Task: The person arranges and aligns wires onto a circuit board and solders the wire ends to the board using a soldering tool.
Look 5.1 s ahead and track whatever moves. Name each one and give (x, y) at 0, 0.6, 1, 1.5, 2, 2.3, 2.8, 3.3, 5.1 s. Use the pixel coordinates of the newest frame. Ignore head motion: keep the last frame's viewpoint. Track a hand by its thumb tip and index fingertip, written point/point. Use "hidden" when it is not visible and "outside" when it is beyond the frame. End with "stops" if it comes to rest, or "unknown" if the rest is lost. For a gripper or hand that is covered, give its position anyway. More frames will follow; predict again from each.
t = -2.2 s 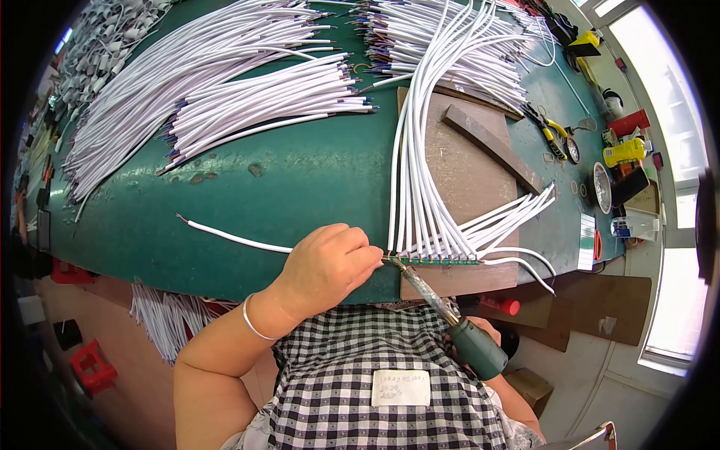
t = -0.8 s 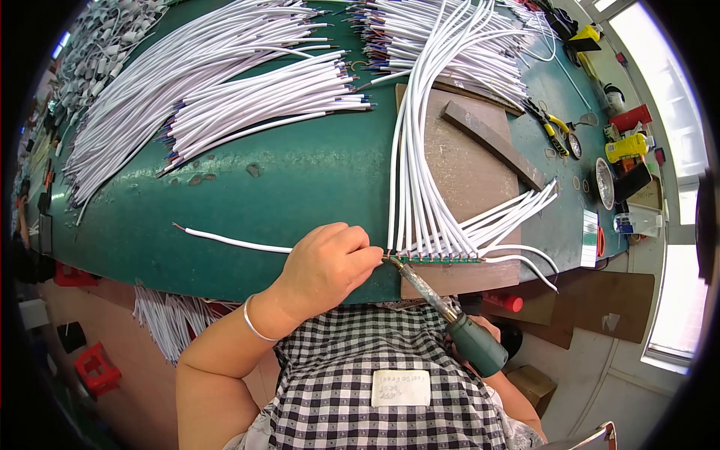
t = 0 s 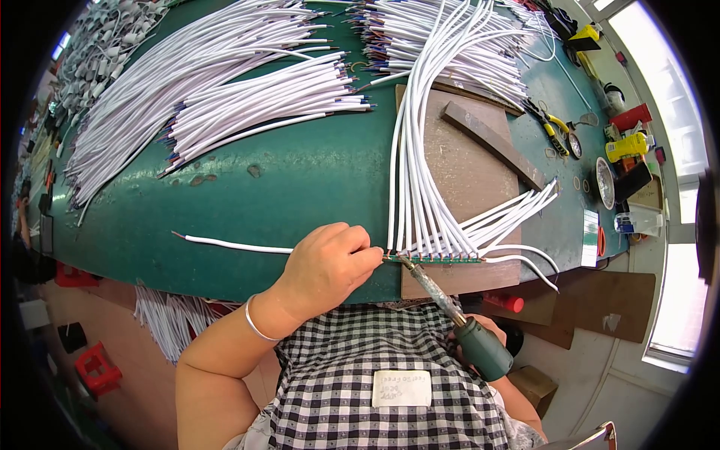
green soldering gun: (472, 334) (566, 246) (561, 245) (583, 234) (592, 244) (596, 278) (569, 303) (488, 346) (462, 349)
green circuit board strip with attached white wires: (436, 260) (436, 260) (434, 261) (444, 278) stops
short white wire: (279, 251) (278, 252) (277, 253) (286, 269) stops
short white wire: hidden hidden hidden hidden (254, 130) (268, 131) (350, 151) (310, 242) (316, 242)
left hand: (369, 262)/(371, 259) (369, 262)/(367, 262) (368, 265)/(370, 260) (376, 285)/(382, 274) (352, 115)/(351, 108) (369, 122)/(371, 112) (444, 228)/(470, 228) (379, 287)/(386, 282) (380, 287)/(394, 278)
right hand: (456, 340)/(459, 327) (551, 274)/(544, 246) (549, 273)/(541, 246) (568, 258)/(559, 234) (577, 260)/(577, 238) (579, 293)/(578, 271) (552, 324)/(539, 288) (463, 364)/(483, 331) (444, 356)/(460, 342)

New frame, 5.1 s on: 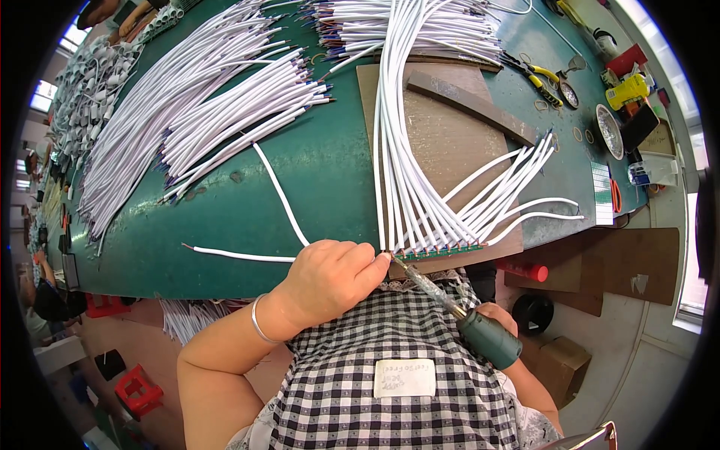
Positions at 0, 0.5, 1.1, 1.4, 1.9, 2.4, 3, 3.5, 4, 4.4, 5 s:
green soldering gun: (476, 327) (488, 332) (515, 304) (521, 287) (532, 292) (510, 308) (499, 325) (497, 324) (488, 321) stops
short white wire: hidden hidden hidden (211, 157) (273, 226) (298, 249) (292, 257) (296, 265) stops
left hand: (370, 270)/(381, 260) (371, 270)/(381, 260) (377, 247)/(376, 235) (308, 111)/(304, 105) (390, 237)/(416, 226) (387, 264)/(394, 250) (372, 274)/(383, 269) (378, 272)/(385, 266) stops
right hand: (458, 336)/(472, 320) (468, 333)/(482, 316) (490, 309)/(488, 292) (502, 302)/(503, 273) (510, 311)/(504, 279) (489, 321)/(484, 305) (477, 340)/(483, 321) (475, 340)/(481, 319) (466, 343)/(481, 312) (465, 344)/(483, 312) (468, 341)/(477, 318)

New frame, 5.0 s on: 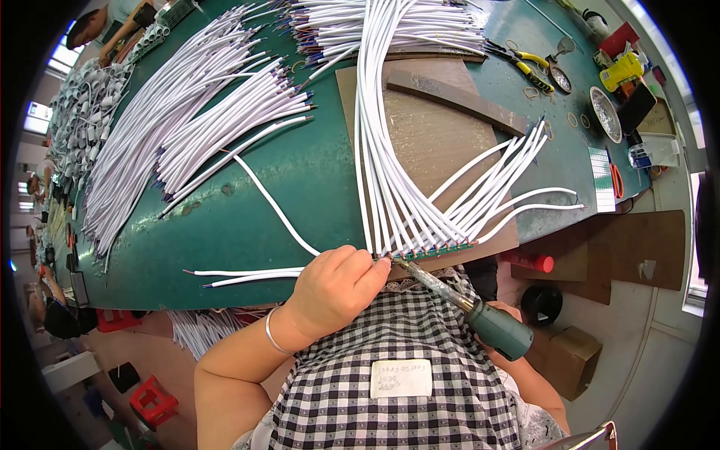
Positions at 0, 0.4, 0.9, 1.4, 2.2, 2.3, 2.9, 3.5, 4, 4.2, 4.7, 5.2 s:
green soldering gun: (486, 319) (487, 320) (510, 315) (513, 305) (507, 322) (508, 321) (496, 323) (490, 320) (489, 321) (488, 321) (488, 322) (506, 319)
left hand: (376, 273)/(379, 268) (377, 273)/(380, 268) (372, 273)/(376, 267) (304, 153)/(300, 147) (367, 272)/(376, 264) (367, 273)/(378, 261) (377, 277)/(389, 263) stops
right hand: (469, 340)/(478, 316) (468, 343)/(477, 315) (483, 323)/(486, 314) (489, 324)/(497, 303) (487, 331)/(488, 324) (487, 333)/(487, 325) (474, 336)/(483, 318) (468, 341)/(485, 312) (467, 342)/(485, 313) (466, 342)/(484, 312) (468, 341)/(481, 316) (484, 328)/(490, 318)

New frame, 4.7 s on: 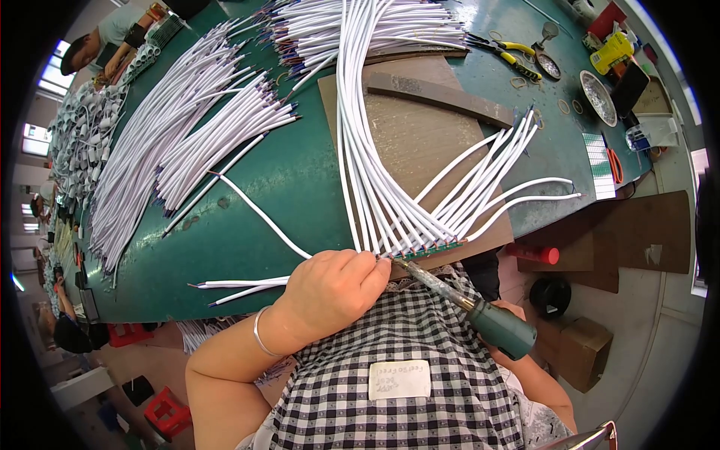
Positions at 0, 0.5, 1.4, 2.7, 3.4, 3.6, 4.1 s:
green soldering gun: (488, 318) (506, 315) (514, 310) (497, 320) (493, 317) stops
short white wire: (212, 182) (212, 182) (202, 195) (295, 260) (296, 258) (297, 257) hidden
left hand: (374, 278)/(377, 267) (369, 277)/(375, 266) (255, 146)/(250, 141) (381, 275)/(389, 265) stops
right hand: (468, 339)/(481, 313) (484, 325)/(490, 314) (491, 321)/(490, 316) (477, 334)/(492, 311) (473, 339)/(483, 313) stops

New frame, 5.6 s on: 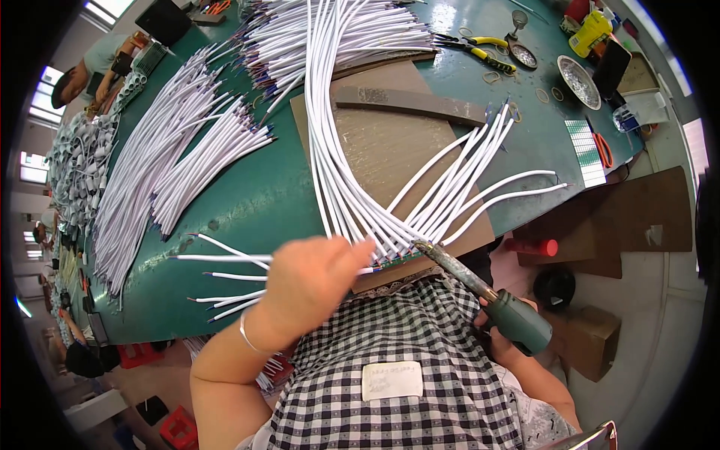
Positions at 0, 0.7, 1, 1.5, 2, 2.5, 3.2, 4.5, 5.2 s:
green soldering gun: (507, 310) (493, 319) (491, 318) (487, 317) (480, 325) (479, 325) (487, 326) (485, 316) (502, 304)
short white wire: (264, 259) (286, 276) stops
left hand: (351, 258)/(362, 245) (368, 281)/(376, 270) (370, 281)/(376, 270) (369, 283)/(379, 270) (370, 284)/(380, 270) (371, 281)/(374, 272) stops
right hand: (483, 322)/(482, 316) (470, 330)/(471, 320) (468, 329)/(471, 319) (468, 329)/(471, 318) (461, 336)/(469, 322) (460, 336)/(471, 322) (468, 336)/(475, 321) (472, 331)/(473, 317) (479, 322)/(479, 310)

